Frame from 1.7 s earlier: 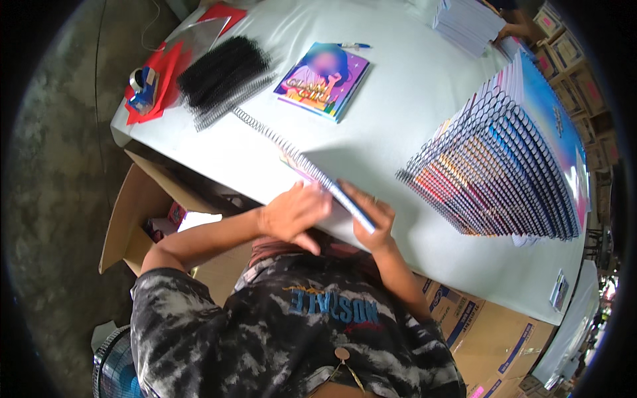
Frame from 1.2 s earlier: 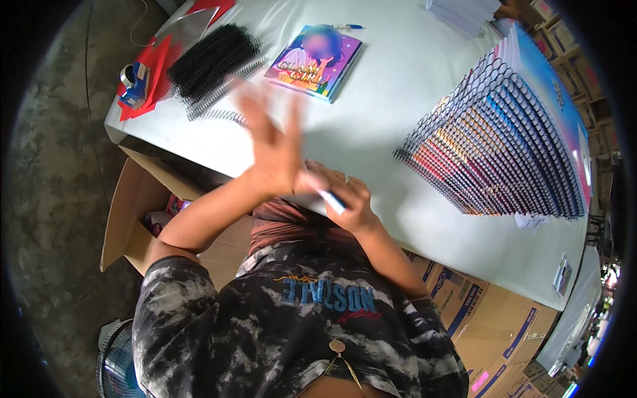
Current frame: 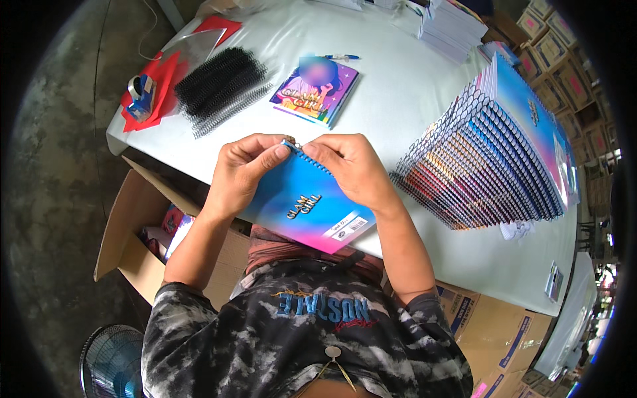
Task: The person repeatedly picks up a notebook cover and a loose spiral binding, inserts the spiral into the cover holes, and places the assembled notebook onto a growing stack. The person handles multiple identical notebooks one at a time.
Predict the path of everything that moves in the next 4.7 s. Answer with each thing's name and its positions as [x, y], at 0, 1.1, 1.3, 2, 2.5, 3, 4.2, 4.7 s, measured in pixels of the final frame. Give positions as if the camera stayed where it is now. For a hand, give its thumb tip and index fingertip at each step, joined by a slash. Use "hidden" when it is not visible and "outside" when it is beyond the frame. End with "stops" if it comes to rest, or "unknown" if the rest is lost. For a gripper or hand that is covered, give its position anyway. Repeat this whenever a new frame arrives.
Glam Girl notebook: [304, 199] [322, 190] [328, 184] [571, 110] [534, 129] [530, 113] stops
Glam Girl notebook: [316, 89] [316, 89] [316, 89] [316, 89] [316, 89] [316, 98] [329, 167] [336, 156]
black spiral coil: [320, 166] [355, 171] [353, 176] [563, 145] [519, 142] hidden hidden hidden
black spiral coil: hidden hidden hidden hidden hidden hidden [221, 107] [280, 122]
left hand: [285, 150]/[289, 145] [312, 157]/[309, 151] [314, 162]/[309, 156] [547, 60]/[518, 14] [468, 56]/[452, 43] [293, 138]/[300, 125] [242, 101]/[235, 97] [275, 120]/[279, 131]
right hand: [307, 148]/[305, 153] [328, 173]/[343, 158] [333, 179]/[351, 161] [592, 194]/[595, 202] [566, 210]/[572, 203] [377, 180]/[362, 171] [360, 187]/[361, 165] [368, 171]/[368, 155]

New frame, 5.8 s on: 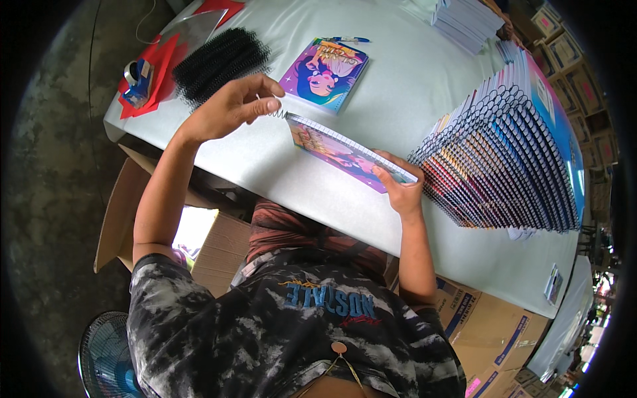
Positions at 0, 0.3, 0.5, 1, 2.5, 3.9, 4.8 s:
Glam Girl notebook: [343, 153] [343, 153] [343, 154] [340, 161] [332, 188] [329, 178] [328, 190]
black spiral coil: [273, 111] [275, 107] [286, 113] [288, 118] [271, 131] [270, 117] [265, 121]
left hand: [280, 105]/[278, 107] [287, 110]/[288, 106] [284, 119]/[294, 100] [283, 125]/[290, 108] [305, 224]/[296, 162] [333, 204]/[331, 136] [339, 219]/[331, 143]
right hand: [375, 170]/[373, 154] [373, 170]/[372, 152] [373, 170]/[369, 154] [371, 176]/[366, 157] [345, 197]/[345, 180] [345, 189]/[342, 168] [323, 197]/[329, 165]

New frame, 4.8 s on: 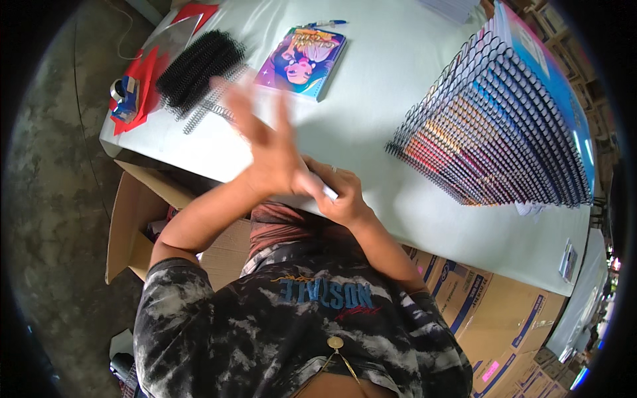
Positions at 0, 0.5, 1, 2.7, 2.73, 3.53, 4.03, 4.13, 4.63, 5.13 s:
Glam Girl notebook: [313, 179] [316, 169] [276, 164] hidden hidden [556, 90] [552, 82] stops
Glam Girl notebook: [302, 62] [302, 62] [302, 62] [302, 62] [302, 62] [302, 62] [302, 62] [302, 62] [305, 107] [335, 148]
black spiral coil: [234, 119] [284, 135] [273, 117] hidden hidden [581, 74] hidden hidden hidden hidden
left hand: [324, 208]/[302, 131] [331, 225]/[323, 163] [247, 128]/[253, 116] unknown
right hand: [307, 186]/[306, 154] [309, 177]/[308, 140] [273, 128]/[281, 124] unknown

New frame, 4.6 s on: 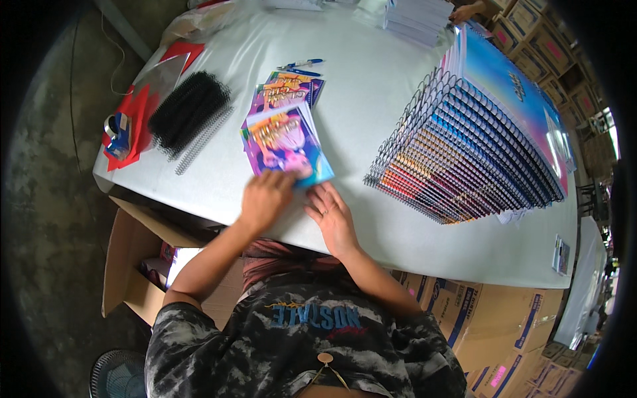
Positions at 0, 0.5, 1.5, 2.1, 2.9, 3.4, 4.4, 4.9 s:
Glam Girl notebook: [288, 147] [315, 185] [321, 182] [323, 180] [318, 189] [312, 196] [296, 215] [284, 214]
black spiral coil: hidden hidden [210, 144] [254, 154] [258, 153] [239, 144] [215, 171] [229, 185]
left hand: [288, 194]/[294, 175] [278, 186]/[274, 160] [230, 137]/[227, 135] [252, 150]/[255, 162] [259, 156]/[262, 139] [273, 175]/[263, 127] [278, 239]/[251, 180] [264, 231]/[222, 165]
right hand: [327, 196]/[320, 183] [343, 192]/[345, 184] [354, 195]/[353, 178] [353, 193]/[352, 176] [349, 199]/[344, 184] [342, 206]/[332, 193] [311, 223]/[307, 206] [310, 223]/[300, 210]

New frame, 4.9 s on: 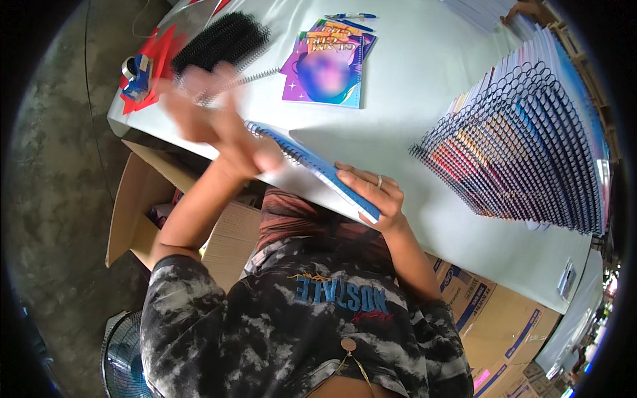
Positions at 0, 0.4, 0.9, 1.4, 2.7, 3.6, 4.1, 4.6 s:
Glam Girl notebook: [320, 173] [328, 175] [319, 166] [346, 177] [294, 162] hidden [583, 115] [581, 96]
black spiral coil: [261, 132] [245, 108] [280, 135] [304, 126] [329, 130] hidden [577, 140] hidden
left hand: [296, 191]/[256, 108] [336, 216]/[326, 145] [317, 202]/[293, 138] [344, 235]/[351, 166] [276, 133]/[279, 115] unknown
right hand: [348, 188]/[340, 171] [336, 187]/[337, 163] [332, 183]/[333, 156] [330, 181]/[333, 150] [302, 137]/[318, 123] unknown

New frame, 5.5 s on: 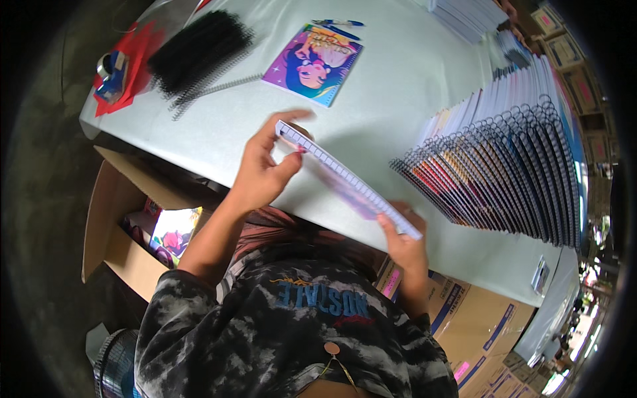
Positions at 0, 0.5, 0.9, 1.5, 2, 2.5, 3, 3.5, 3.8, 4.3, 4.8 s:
Glam Girl notebook: [343, 184] [353, 160] [355, 155] [353, 152] [356, 145] [353, 154] [354, 153] [343, 160] [326, 183] [318, 183] [312, 190]
black spiral coil: [219, 88] [217, 88] [212, 78] [186, 93] [244, 116] [237, 139] [229, 98] [223, 97] [241, 124] [240, 131] [258, 150]
left hand: [301, 155]/[304, 120] [247, 84]/[245, 70] [228, 66]/[224, 60] [181, 37]/[188, 34] [296, 95]/[288, 116] [292, 86]/[277, 112] [301, 111]/[311, 92] [302, 134]/[311, 84] [289, 191]/[252, 114] [289, 212]/[266, 144] [293, 181]/[229, 107]
right hand: [377, 218]/[376, 208] [379, 185]/[380, 175] [386, 182]/[389, 166] [389, 180]/[388, 161] [391, 174]/[392, 158] [387, 177]/[386, 162] [389, 178]/[389, 161] [381, 184]/[377, 171] [362, 199]/[360, 185] [347, 205]/[350, 187] [350, 213]/[348, 194]

